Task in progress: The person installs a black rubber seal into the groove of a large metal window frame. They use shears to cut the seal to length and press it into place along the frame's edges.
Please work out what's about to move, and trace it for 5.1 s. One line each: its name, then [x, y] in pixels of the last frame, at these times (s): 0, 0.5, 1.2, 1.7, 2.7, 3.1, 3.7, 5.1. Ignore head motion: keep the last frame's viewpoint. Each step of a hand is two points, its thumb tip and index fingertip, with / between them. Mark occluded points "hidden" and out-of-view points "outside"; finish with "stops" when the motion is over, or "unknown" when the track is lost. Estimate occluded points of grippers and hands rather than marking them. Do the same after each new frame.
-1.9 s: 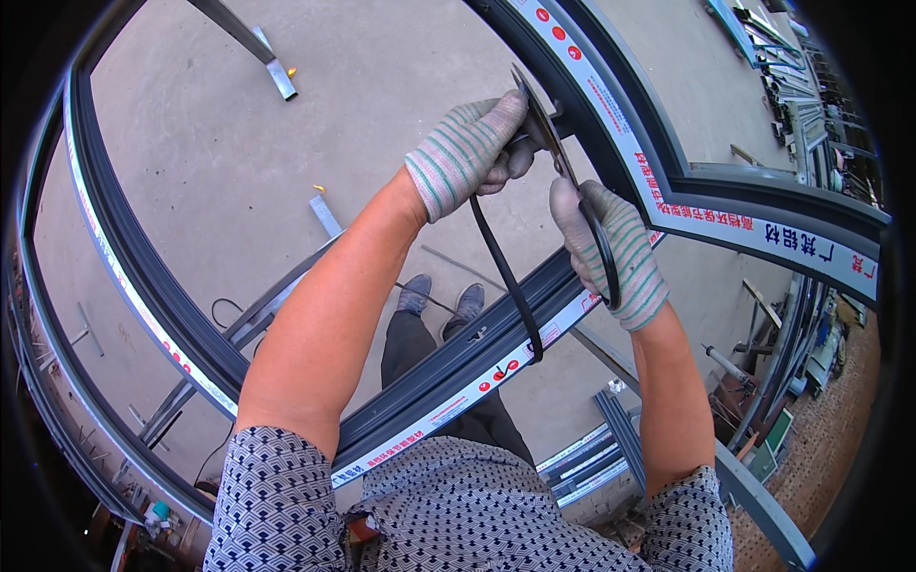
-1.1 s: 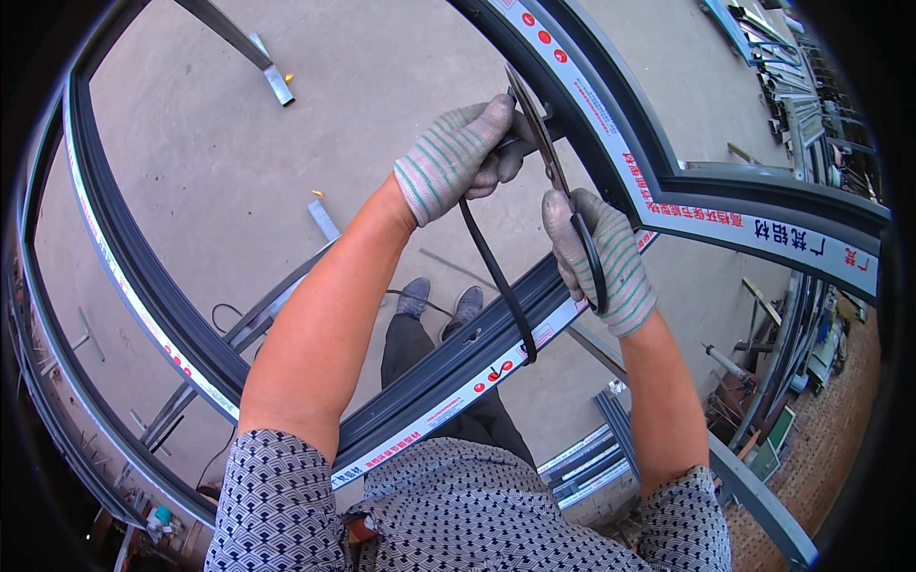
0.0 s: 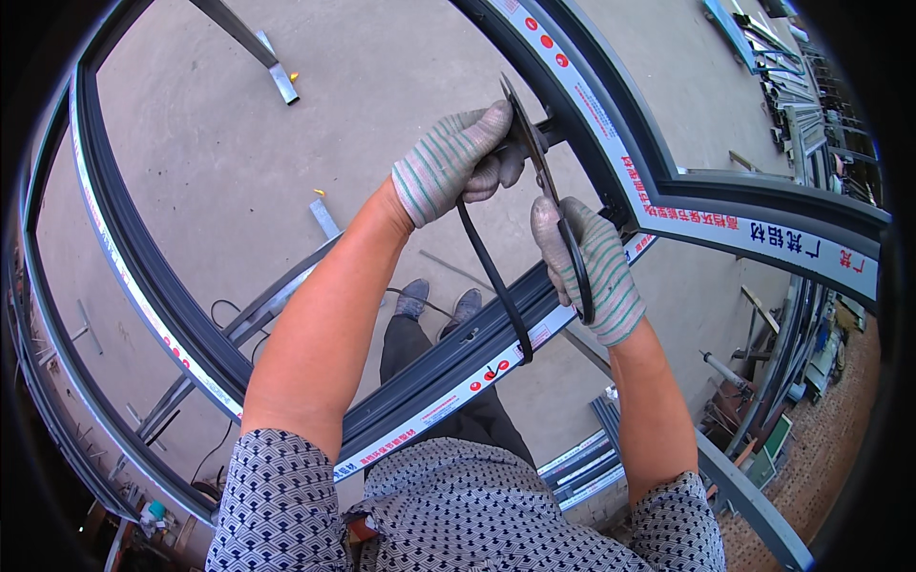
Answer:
large metal shears: [551, 190] [552, 188] [613, 249] [713, 314] [708, 154] [699, 135] stops
long black rubber seal strip: [491, 272] [493, 271] [485, 281] [513, 254] [517, 245] [519, 245] [525, 248] [531, 253]
black rubber seal end section: hidden hidden [578, 163] [571, 141] [570, 148] [570, 147] [581, 159] [591, 169]
left hand: [504, 100]/[536, 146] [504, 98]/[537, 150] [505, 114]/[526, 122] [519, 80]/[500, 88] [540, 82]/[522, 97] [532, 72]/[520, 91] [558, 110]/[532, 102] [574, 133]/[546, 106]
right hand: [528, 210]/[549, 241] [528, 209]/[550, 246] [576, 272]/[588, 285] [690, 299]/[677, 312] [687, 219]/[668, 211] [694, 207]/[670, 201] [690, 204]/[670, 198] [688, 202]/[672, 196]

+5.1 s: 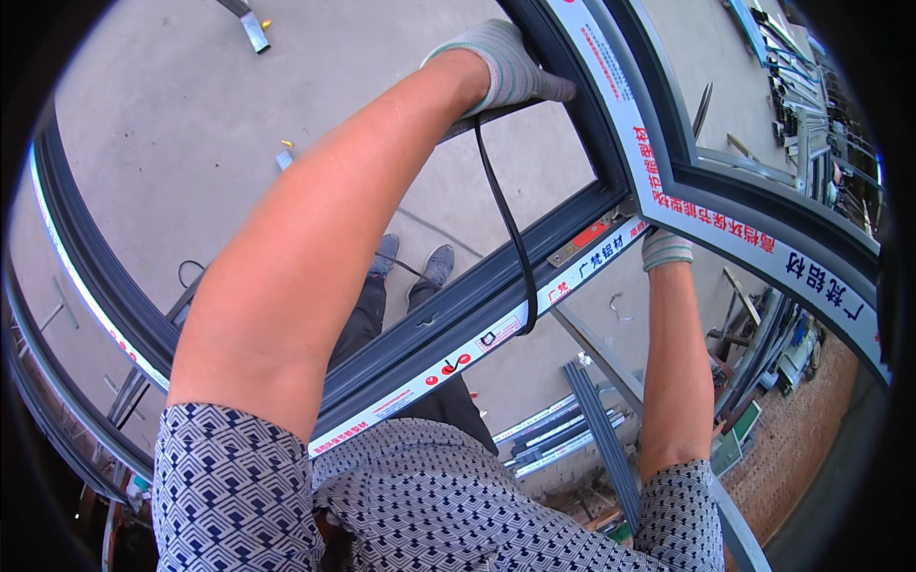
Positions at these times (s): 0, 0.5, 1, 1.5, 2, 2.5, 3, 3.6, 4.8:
long black rubber seal strip: [508, 222] [516, 223] [520, 235] [531, 262] [552, 258] [547, 258] [542, 260] stops
black rubber seal end section: [584, 137] [589, 140] [592, 145] [596, 145] [595, 142] [593, 140] [597, 145] [603, 153] [609, 159]
left hand: [570, 97]/[540, 64] [578, 98]/[554, 65] [586, 108]/[538, 63] [591, 113]/[551, 100] [578, 95]/[563, 122] [580, 106]/[564, 126] [586, 123]/[564, 132] [598, 140]/[572, 143] [607, 163]/[578, 157]
right hand: [684, 185]/[667, 175] [691, 185]/[674, 174] [687, 177]/[673, 171] [686, 167]/[674, 167] stops

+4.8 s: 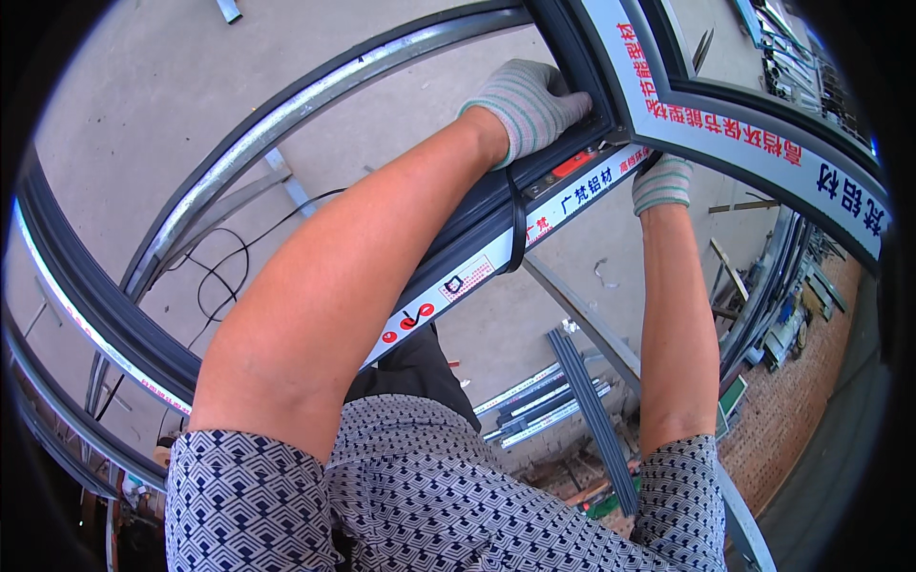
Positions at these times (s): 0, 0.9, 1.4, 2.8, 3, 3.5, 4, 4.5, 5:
long black rubber seal strip: [518, 217] [512, 209] [514, 211] [502, 211] [511, 211] [489, 205] [525, 216] [532, 210] [513, 153]
left hand: [590, 105]/[559, 101] [580, 78]/[559, 107] [590, 104]/[558, 100] [589, 105]/[562, 106] [596, 117]/[566, 111] [547, 82]/[531, 103] [593, 105]/[565, 102] [563, 43]/[538, 61] outside
right hand: [674, 117]/[664, 119] [674, 120]/[664, 121] [673, 117]/[664, 118] [677, 112]/[665, 116] [676, 115]/[665, 119] [678, 112]/[669, 114] [674, 131]/[663, 123] [667, 135]/[650, 126] [663, 133]/[646, 124]

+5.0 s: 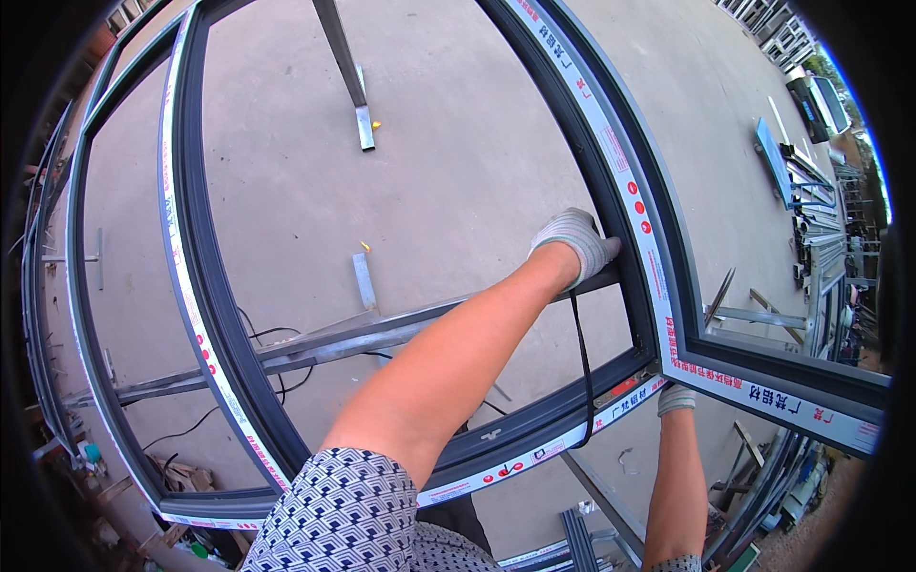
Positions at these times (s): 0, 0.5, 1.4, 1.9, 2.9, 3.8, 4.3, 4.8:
large metal shears: hidden hidden [710, 356] [572, 521] outside outside outside outside
long black rubber seal strip: [585, 366] [561, 308] [514, 425] outside outside outside outside outside
left hand: [617, 244]/[584, 239] [569, 129]/[553, 143] [530, 245]/[559, 276] [625, 499]/[657, 510] outside outside outside outside
right hand: [693, 342]/[681, 335] [690, 343]/[677, 337] [699, 348]/[688, 358] [537, 538]/[542, 529] outside outside outside outside

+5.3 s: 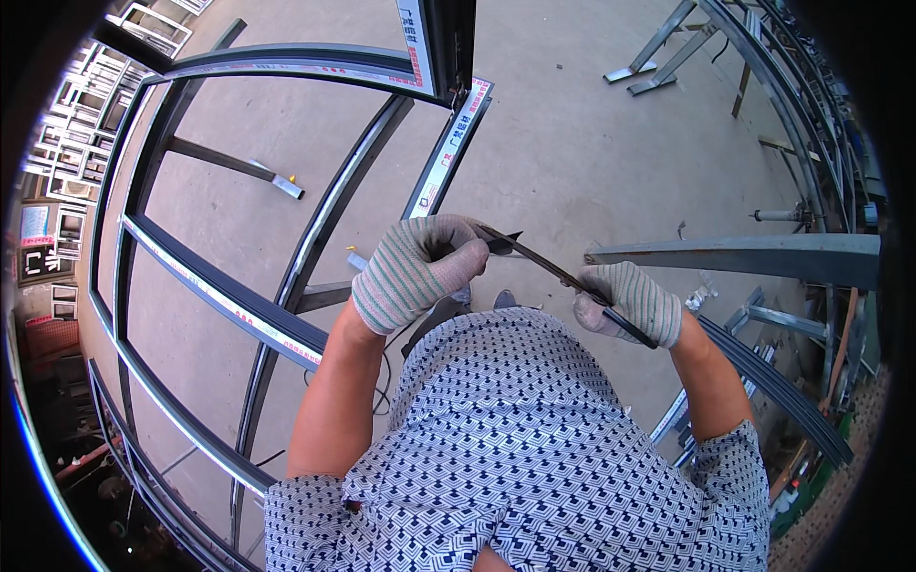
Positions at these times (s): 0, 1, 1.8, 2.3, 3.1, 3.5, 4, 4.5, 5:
large metal shears: [564, 276] [581, 238] [614, 341] [609, 333] [605, 327] [608, 334] [606, 341] [599, 338] [598, 334]
long black rubber seal strip: [498, 246] [402, 209] [469, 190] [474, 188] [478, 183] stops
left hand: [479, 250]/[477, 263] [397, 187]/[410, 196] [447, 140]/[451, 142] [454, 139]/[452, 145] [460, 131]/[458, 139] [464, 128]/[460, 139] [467, 115]/[461, 135] [464, 126]/[457, 139] [462, 136]/[456, 148]
right hand: [573, 308]/[582, 301] [561, 254]/[568, 268] [597, 344]/[600, 366] [593, 333]/[599, 350] [588, 328]/[595, 347] [592, 334]/[598, 353] [589, 344]/[595, 363] [584, 342]/[589, 360] [583, 339]/[589, 355]

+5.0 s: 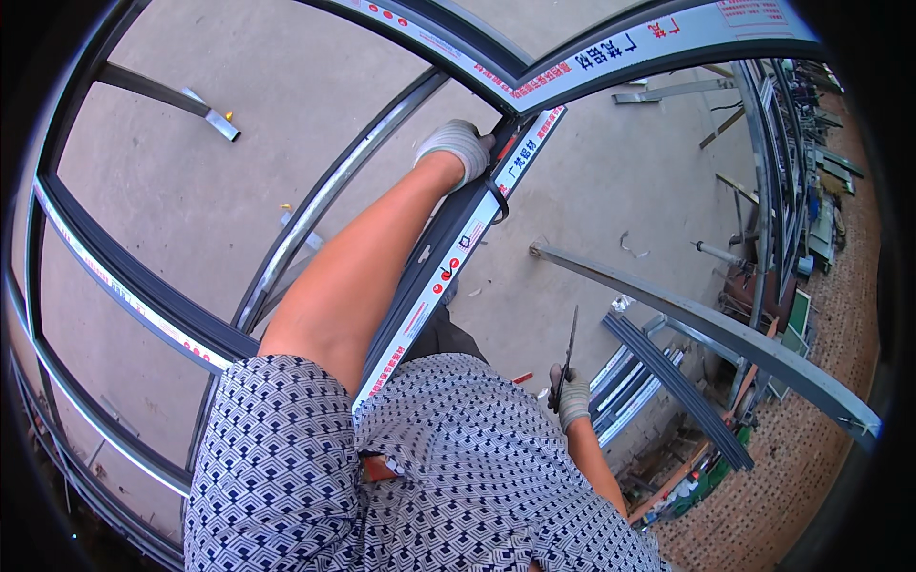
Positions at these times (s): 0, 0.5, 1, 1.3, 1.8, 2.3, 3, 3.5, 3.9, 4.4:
large metal shears: [567, 360] [566, 353] [550, 240] [512, 224] [480, 219] [473, 231] [444, 269] [432, 282] [430, 288] [426, 289]
long black rubber seal strip: [497, 196] [495, 197] [484, 205] [477, 217] [476, 228] [469, 238] [440, 265] [426, 281] [422, 286] [420, 297]
left hand: [493, 141]/[472, 147] [484, 151]/[466, 153] [474, 162]/[458, 159] [479, 158]/[462, 157] [479, 174]/[465, 173] [472, 188]/[465, 189] [460, 193]/[450, 197] [449, 205]/[440, 208] [443, 213]/[432, 215] [436, 227]/[428, 233]
right hand: [554, 364]/[555, 377] [553, 355]/[554, 369] [520, 250]/[523, 251] [483, 246]/[495, 246] [452, 248]/[461, 248] [446, 267]/[455, 256] [422, 306]/[431, 295] [414, 321]/[417, 311] [411, 326]/[413, 317] [408, 327]/[412, 317]

